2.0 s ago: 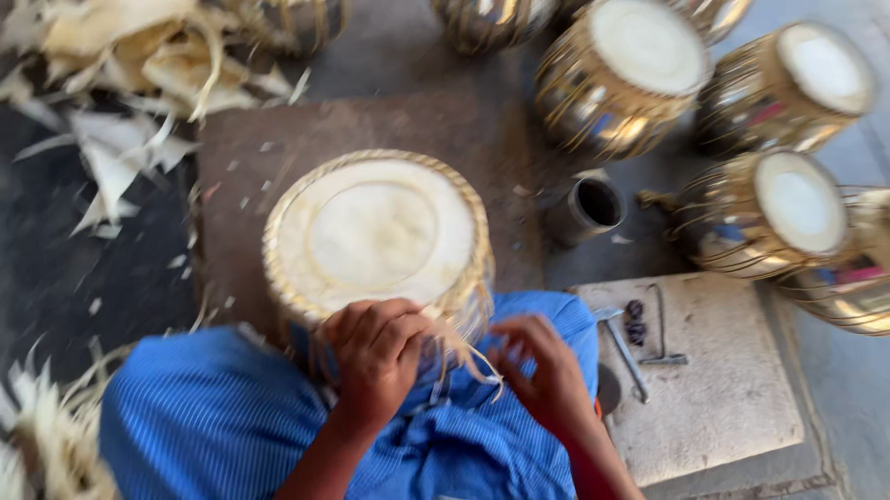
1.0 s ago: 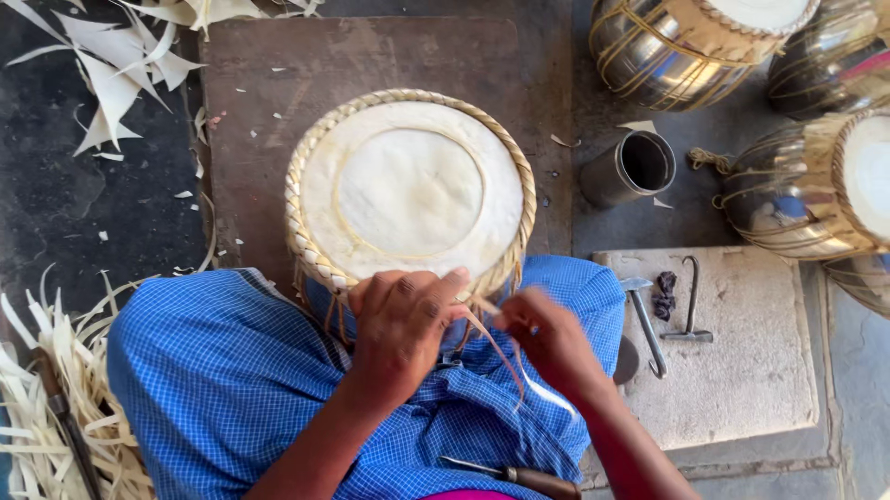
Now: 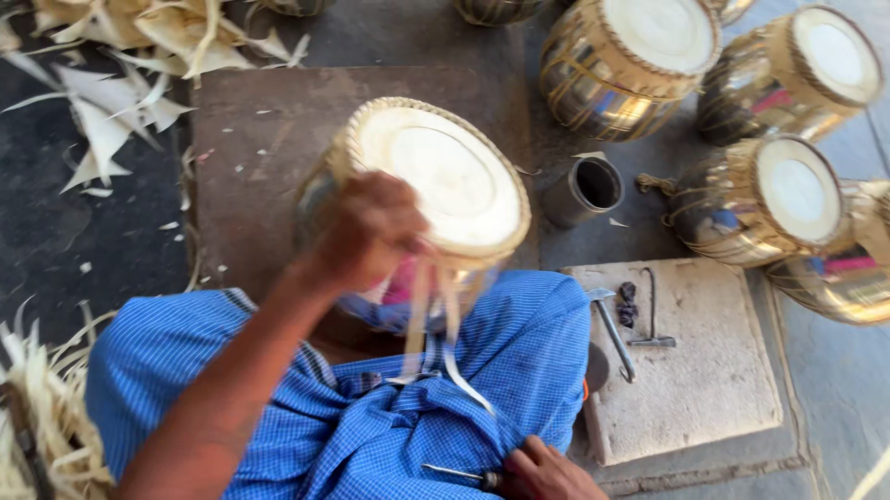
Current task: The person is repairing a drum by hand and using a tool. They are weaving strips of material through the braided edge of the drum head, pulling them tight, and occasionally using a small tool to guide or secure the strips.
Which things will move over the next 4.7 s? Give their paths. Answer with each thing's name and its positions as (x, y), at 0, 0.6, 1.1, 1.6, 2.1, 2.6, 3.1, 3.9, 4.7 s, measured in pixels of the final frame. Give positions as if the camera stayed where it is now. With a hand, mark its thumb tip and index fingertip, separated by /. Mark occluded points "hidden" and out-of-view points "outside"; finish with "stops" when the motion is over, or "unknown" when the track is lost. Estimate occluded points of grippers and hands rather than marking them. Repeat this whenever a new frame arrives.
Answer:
drum with white head and braided rim: (417, 201) (366, 226) (391, 214) stops
awl with wooden handle: (498, 482) (653, 248) (625, 185) (571, 195) (476, 211) (427, 200) (398, 214) (403, 226) (403, 226)
pale hide strip: (416, 326) (406, 351) (406, 351) (406, 351) (406, 351) (406, 351) (406, 351) (393, 334) (382, 344)
left hand: (425, 247)/(412, 235) (415, 338)/(401, 333) (399, 328)/(381, 320) (409, 296)/(398, 280) (404, 291)/(401, 258) (403, 295)/(403, 265) (390, 277)/(383, 254) (393, 343)/(399, 342) (385, 334)/(388, 323)
right hand: (502, 484)/(512, 468) (653, 276)/(672, 255) (605, 185)/(615, 164) unknown

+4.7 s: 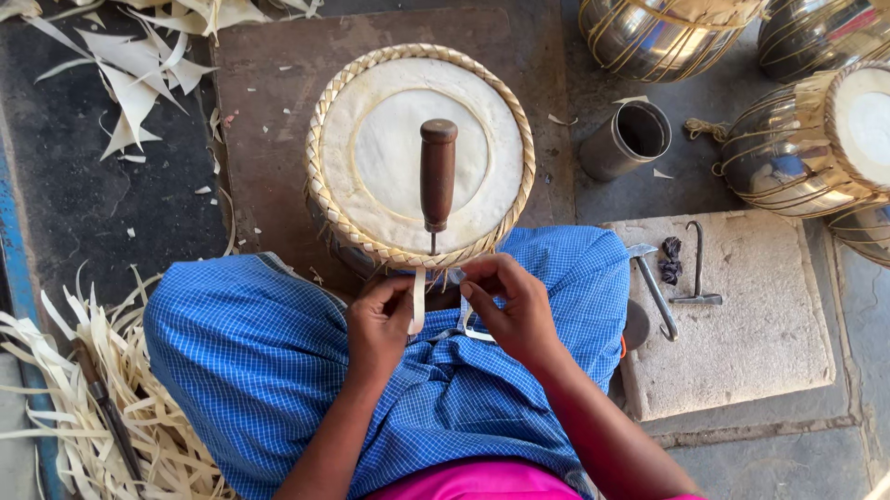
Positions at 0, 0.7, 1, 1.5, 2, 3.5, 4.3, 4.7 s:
awl with wooden handle: (437, 181) (437, 181) (437, 181) (437, 181) (443, 190) (466, 396) stops
pale hide strip: (417, 303) (416, 302) (415, 302) (421, 299) (416, 300) (461, 264) (518, 245) (473, 205)
left hand: (419, 293)/(421, 283) (417, 288)/(418, 283) (428, 288)/(429, 285) (431, 288)/(432, 283) (412, 280)/(396, 270) (444, 272)/(436, 253) (451, 282)/(437, 270) (451, 281)/(439, 268)
right hand: (462, 289)/(465, 274) (447, 303)/(448, 293) (439, 290)/(441, 274) (452, 279)/(462, 270) (428, 161)/(431, 115) (490, 295)/(462, 217) (485, 255)/(500, 236) (464, 297)/(479, 295)

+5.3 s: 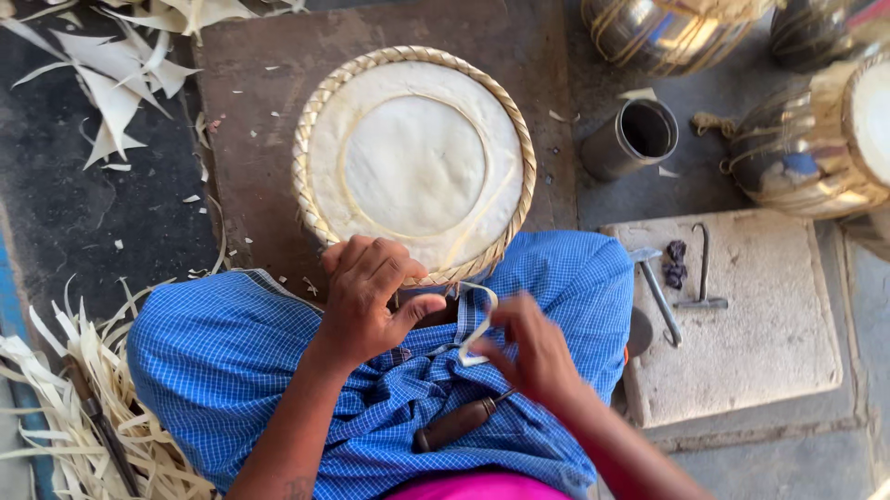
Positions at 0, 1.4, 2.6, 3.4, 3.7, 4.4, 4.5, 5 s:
drum with white head and braided rim: (413, 169) (382, 176) (418, 183) (420, 172) (422, 178) (416, 172) stops
awl with wooden handle: (462, 419) (761, 87) hidden (426, 216) stops
pale hide strip: (476, 333) hidden (391, 229) (456, 312) (435, 306) (454, 322) (449, 335) (426, 348)
left hand: (443, 301)/(421, 277) (427, 265)/(408, 270) (427, 266)/(427, 245) (418, 238)/(415, 221) (410, 233)/(402, 219) (409, 291)/(416, 294) (399, 301)/(413, 298) (452, 330)/(450, 310)
right hand: (476, 356)/(485, 338) (795, 92)/(819, 66) (423, 161)/(432, 206) (466, 332)/(468, 328) (441, 346)/(437, 338) (517, 311)/(514, 306) (510, 318)/(506, 310) (454, 327)/(460, 320)

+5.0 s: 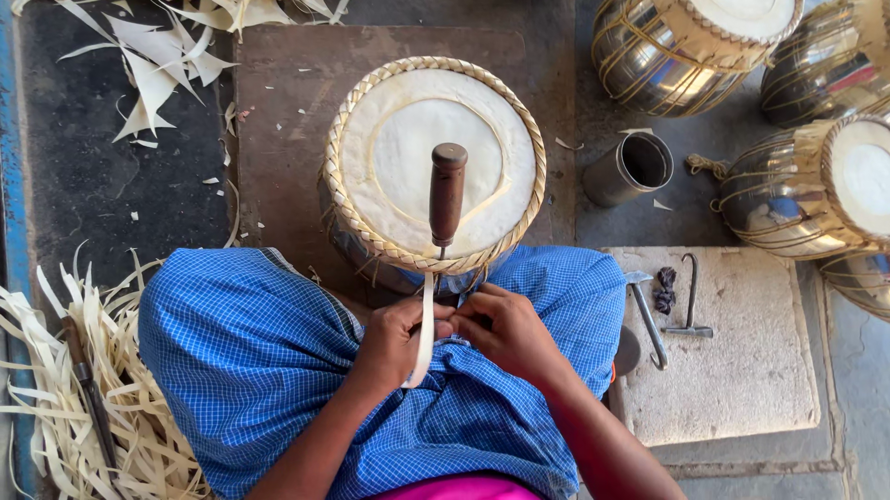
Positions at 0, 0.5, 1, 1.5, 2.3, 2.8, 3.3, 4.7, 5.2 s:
awl with wooden handle: (446, 197) (446, 197) (446, 197) (441, 196) (652, 106) (469, 375) (469, 375) (629, 221) (547, 227)
pale hide strip: (424, 340) (422, 332) (416, 333) (425, 325) (432, 313) (443, 305) (535, 270) (493, 168) (493, 168)
left hand: (450, 327)/(450, 309) (424, 295)/(425, 290) (427, 300)/(433, 294) (435, 297)/(437, 289) (434, 276)/(432, 269) (439, 275)/(437, 260) (444, 281)/(431, 260) (461, 286)/(453, 266) (466, 292)/(456, 271)
right hand: (453, 323)/(459, 317) (460, 315)/(464, 315) (445, 299)/(449, 290) (436, 193)/(457, 131) (610, 168)/(591, 137) (458, 272)/(470, 253) (468, 282)/(464, 245) (700, 233)/(656, 171) (549, 229)/(604, 181)

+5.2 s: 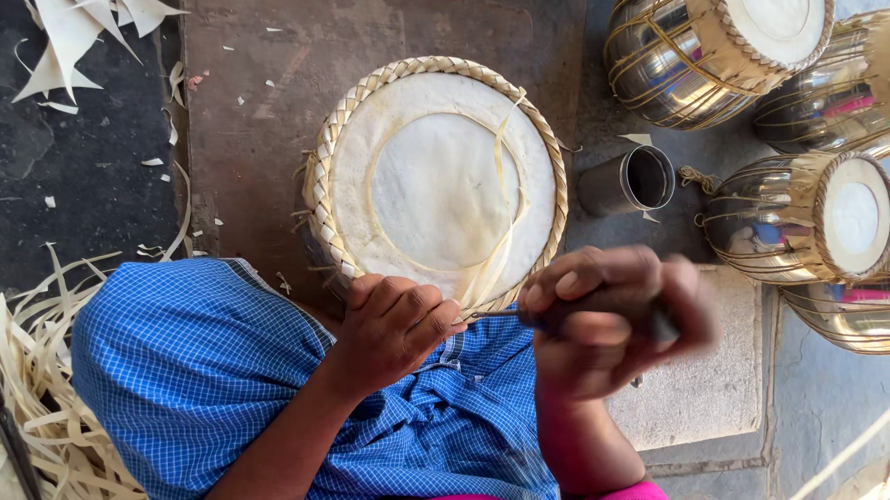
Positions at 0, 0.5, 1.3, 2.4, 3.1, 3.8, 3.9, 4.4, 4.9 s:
awl with wooden handle: (591, 314) (584, 400) (480, 384) (505, 405) (480, 380) (546, 380) (542, 443) (517, 482) (517, 482)
pale hide strip: (466, 275) (466, 275) hidden (474, 316) (446, 275) (467, 287) (465, 286) (498, 345) (460, 313)
left hand: (463, 328)/(455, 307) (465, 327)/(458, 317) (481, 249)/(477, 241) (493, 350)/(480, 345) (442, 285)/(427, 291) (465, 305)/(455, 297) (462, 309)/(455, 291) (438, 309)/(445, 278) (452, 318)/(444, 297)
right hand: (600, 327)/(667, 273) (584, 435)/(575, 373) (496, 396)/(479, 345) (500, 350)/(483, 311) (462, 389)/(462, 328) (520, 414)/(508, 363) (532, 456)/(512, 415) (527, 341)/(521, 361) (469, 324)/(458, 339)

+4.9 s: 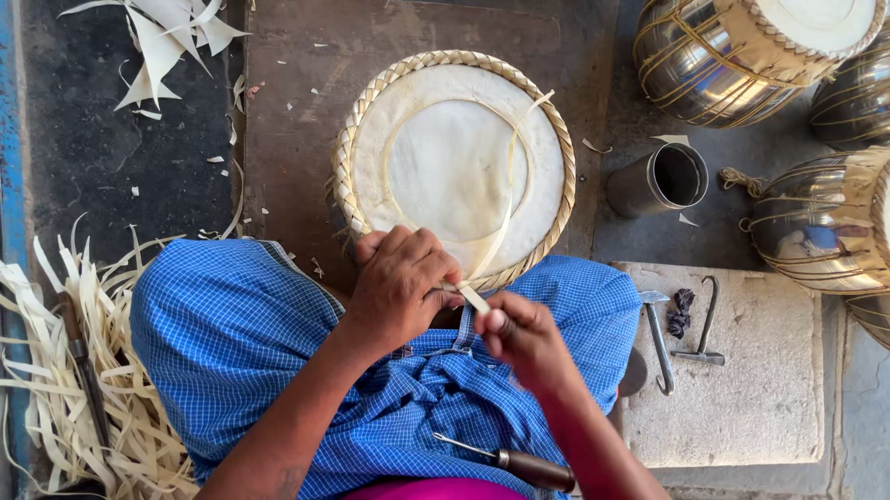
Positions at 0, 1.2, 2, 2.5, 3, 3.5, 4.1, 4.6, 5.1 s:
awl with wooden handle: (521, 465) (551, 377) (491, 377) (505, 395) stops
pale hide strip: (473, 299) (496, 326) stops
pale hide strip: (510, 187) (510, 187) (510, 187) (525, 358) (553, 347) (535, 367) (536, 344) (528, 313) (543, 320)
left hand: (463, 301)/(455, 278) (471, 302)/(469, 279) (468, 293)/(471, 272) (506, 306)/(510, 302) (504, 279)/(510, 271) (495, 290)/(508, 279) (506, 287)/(512, 274) (536, 352)/(521, 349) (546, 375)/(532, 366)
right hand: (482, 311)/(472, 326) (555, 405)/(558, 346) (513, 375)/(499, 336) (542, 318)/(514, 318) (571, 378)/(545, 369) (537, 379)/(516, 367) (551, 383)/(536, 374) (531, 388)/(541, 333) (540, 373)/(535, 370)

